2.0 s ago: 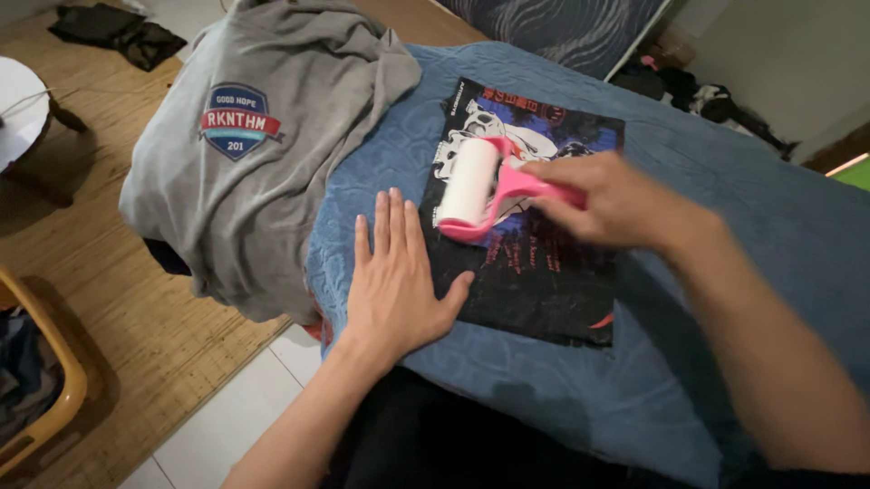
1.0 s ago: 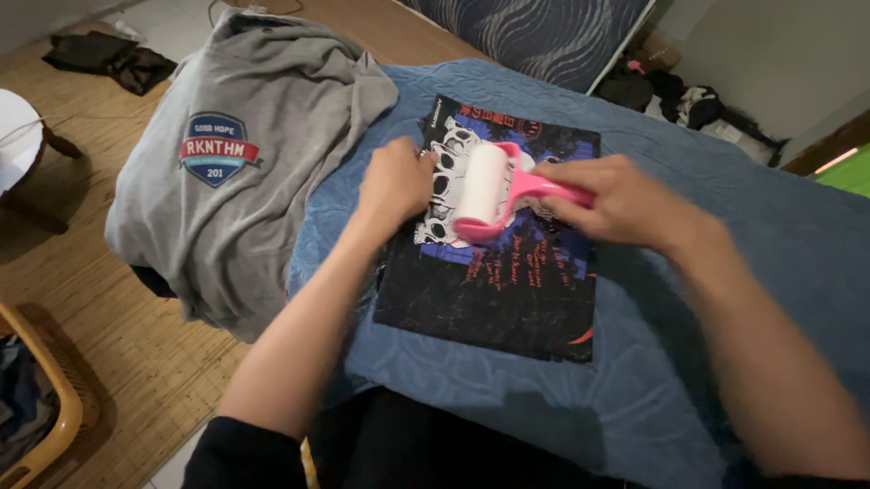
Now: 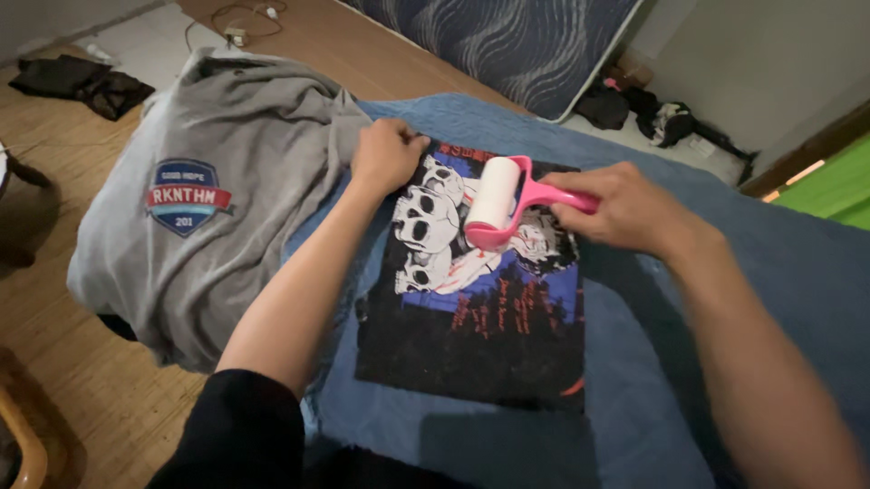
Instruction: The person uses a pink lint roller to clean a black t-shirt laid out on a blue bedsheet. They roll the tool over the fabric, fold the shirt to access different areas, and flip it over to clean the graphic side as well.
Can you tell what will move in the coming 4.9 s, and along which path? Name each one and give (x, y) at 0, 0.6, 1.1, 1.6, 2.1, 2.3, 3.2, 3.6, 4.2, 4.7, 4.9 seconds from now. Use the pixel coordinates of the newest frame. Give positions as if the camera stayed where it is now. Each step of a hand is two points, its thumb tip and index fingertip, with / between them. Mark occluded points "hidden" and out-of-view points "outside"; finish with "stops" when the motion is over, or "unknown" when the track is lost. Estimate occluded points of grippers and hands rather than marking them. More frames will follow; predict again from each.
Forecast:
pink lint roller: (525, 197) (448, 166) (574, 183) (632, 170) (514, 156) (463, 149) (625, 217) (622, 263) (432, 252) (511, 298) (572, 323)
left hand: (426, 137)/(413, 140) (400, 108)/(403, 145) (430, 136)/(418, 142) (423, 136)/(413, 141) (404, 119)/(401, 125) (394, 117)/(394, 124) (429, 159)/(406, 137) (409, 232)/(384, 231) (390, 313)/(367, 304) (397, 356)/(358, 360) (378, 365)/(350, 362)
right hand: (556, 216)/(545, 181) (479, 184)/(464, 149) (612, 198)/(592, 169) (669, 187)/(655, 160) (550, 171)/(531, 140) (495, 164)/(482, 133) (665, 242)/(654, 209) (661, 287)/(641, 249) (465, 265)/(450, 231) (543, 318)/(525, 275) (612, 345)/(587, 296)

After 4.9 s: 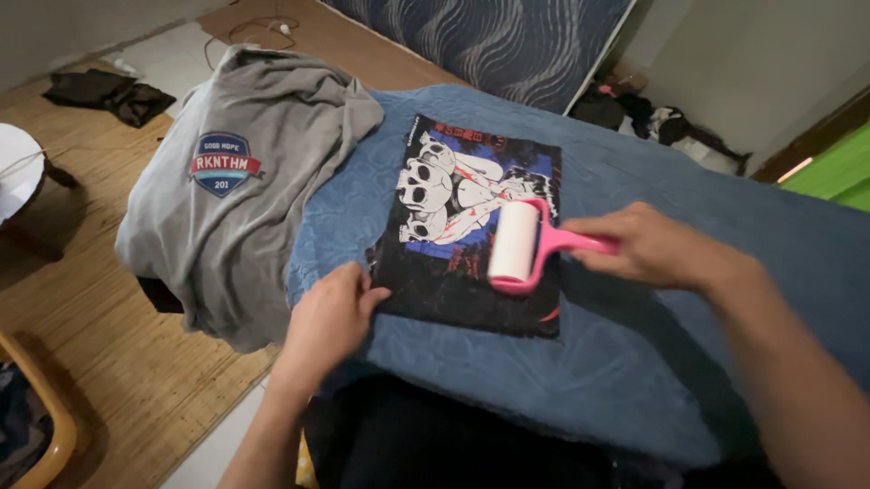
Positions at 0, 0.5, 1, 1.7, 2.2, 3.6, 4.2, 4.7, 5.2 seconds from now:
pink lint roller: (545, 242) (546, 286) (429, 270) (580, 322) (637, 309) (642, 301) stops
left hand: (385, 290)/(360, 289) (375, 308)/(363, 293) (362, 300)/(362, 296) (373, 299)/(362, 300) (439, 306)/(432, 275) (437, 325)/(442, 298) (382, 300)/(401, 277) (383, 320)/(395, 303) (367, 307)/(388, 287)
right hand: (579, 262)/(559, 226) (579, 311)/(559, 278) (460, 299)/(448, 261) (610, 356)/(607, 316) (646, 338)/(663, 321) (566, 317)/(592, 286) (455, 345)/(465, 288) (418, 329)/(423, 291) (429, 309)/(435, 298)

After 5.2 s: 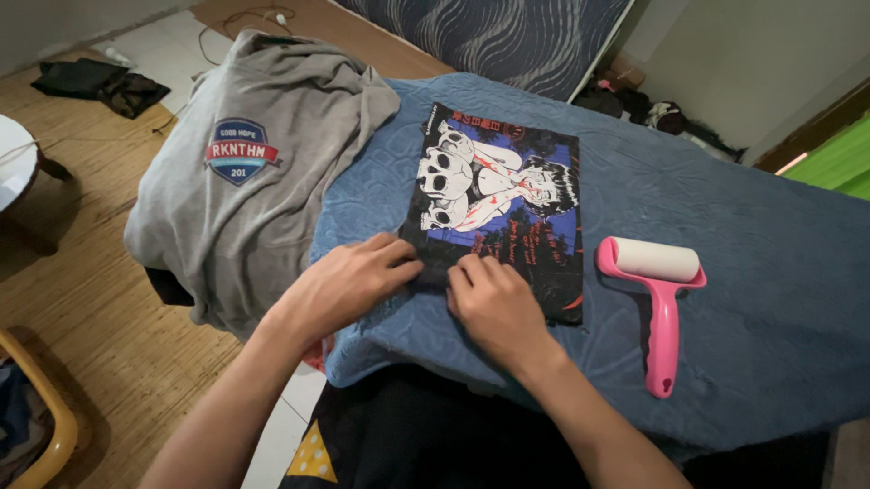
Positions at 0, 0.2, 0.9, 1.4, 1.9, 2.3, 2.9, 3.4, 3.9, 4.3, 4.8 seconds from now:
black graphic t-shirt: (499, 213) (498, 212) (499, 207) (490, 153) (537, 128) (536, 117) (489, 170) (502, 174) (513, 163) stops
left hand: (393, 287)/(414, 268) (396, 280)/(415, 259) (428, 232)/(440, 213) (443, 169)/(461, 124) (415, 150)/(415, 113) (398, 93)/(406, 68) (432, 93)/(423, 96) (428, 118)/(404, 118) (445, 125)/(425, 119) (433, 139)/(420, 143) (438, 146)/(419, 155)
right hand: (452, 289)/(459, 279) (452, 283)/(460, 270) (466, 244)/(467, 222) (499, 164)/(498, 129) (626, 32)/(607, 17) (693, 1)/(661, 7) (614, 113)/(595, 133) (592, 174)/(611, 180) (606, 158)/(626, 155) (602, 190)/(620, 183) (613, 191)/(629, 205)

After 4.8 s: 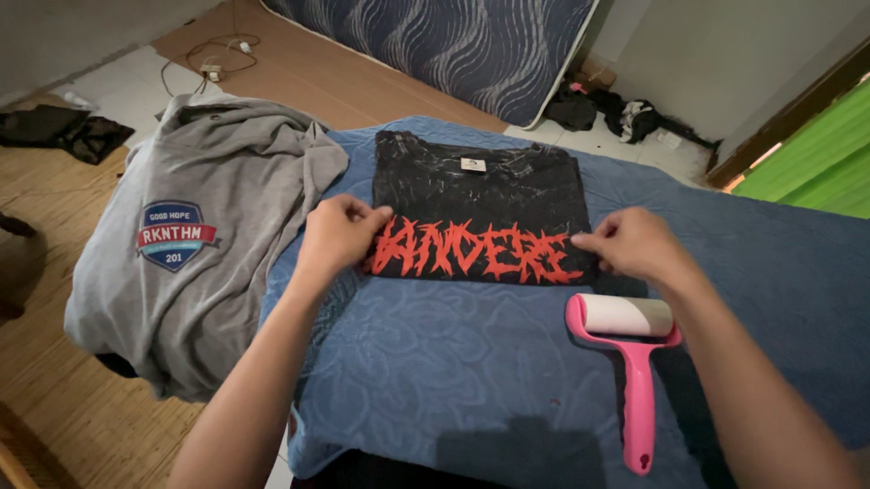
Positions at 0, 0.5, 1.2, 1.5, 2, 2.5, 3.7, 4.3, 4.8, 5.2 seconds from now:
left hand: (383, 214)/(365, 224) (396, 249)/(367, 242) (389, 213)/(373, 223) (379, 204)/(368, 219) (389, 205)/(364, 192) (390, 147)/(365, 136) (455, 214)/(432, 161) (471, 166)/(472, 149) (472, 172)/(471, 128) (499, 216)/(495, 165)
right hand: (578, 240)/(597, 252) (584, 263)/(604, 278) (569, 236)/(585, 243) (578, 221)/(577, 238) (572, 238)/(599, 237) (568, 171)/(580, 147) (510, 222)/(518, 164) (505, 176)/(503, 162) (523, 168)/(523, 138) (548, 197)/(554, 165)

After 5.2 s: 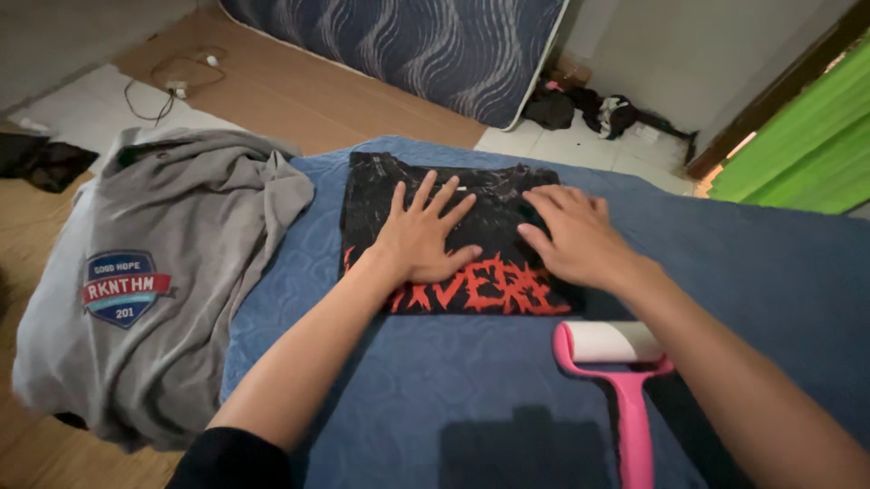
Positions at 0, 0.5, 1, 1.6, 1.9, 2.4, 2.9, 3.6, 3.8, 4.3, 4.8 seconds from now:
pink lint roller: (625, 382) (625, 382) (624, 380) (575, 325) (570, 312) (560, 223) (548, 172) (574, 192) (605, 199) (613, 193) (562, 193)
left hand: (475, 250)/(468, 195) (536, 294)/(534, 233) (575, 312)/(562, 233) (521, 329)/(519, 242) (520, 330)/(498, 231) (519, 324)/(506, 234) (519, 325)/(517, 245) (490, 220)/(498, 189) (492, 200)/(500, 180) (542, 169)/(531, 166) (474, 221)/(465, 183)
right hand: (524, 229)/(529, 194) (624, 329)/(642, 294) (619, 420)/(651, 394) (569, 351)/(590, 350) (564, 336)/(588, 336) (556, 238)/(575, 249) (544, 181)/(562, 187) (598, 195)/(584, 175) (642, 208)/(617, 186) (644, 200)/(626, 178) (592, 196)/(571, 176)

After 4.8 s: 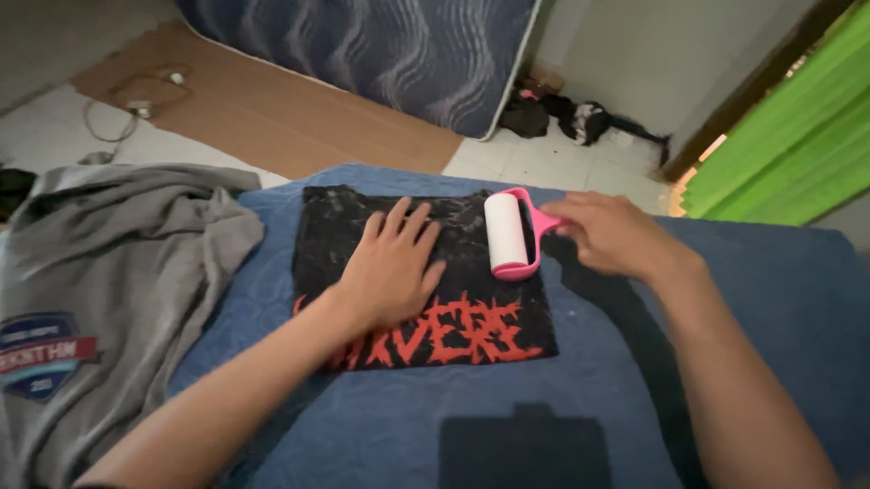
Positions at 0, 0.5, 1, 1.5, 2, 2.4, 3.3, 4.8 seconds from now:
pink lint roller: (537, 225) (451, 224) (381, 230) (315, 224) (330, 248) (433, 296) (379, 337) (543, 341)
left hand: (440, 265)/(429, 222) (385, 284)/(355, 232) (340, 274)/(312, 201) (324, 348)/(265, 292) (295, 368)/(279, 360) (286, 359)/(265, 345) (280, 361)/(247, 350) (380, 423)/(347, 345)
right hand: (567, 231)/(544, 209) (472, 229)/(456, 207) (401, 234)/(386, 210) (336, 236)/(326, 212) (349, 265)/(351, 244) (453, 309)/(438, 277) (395, 357)/(385, 317) (566, 365)/(550, 327)

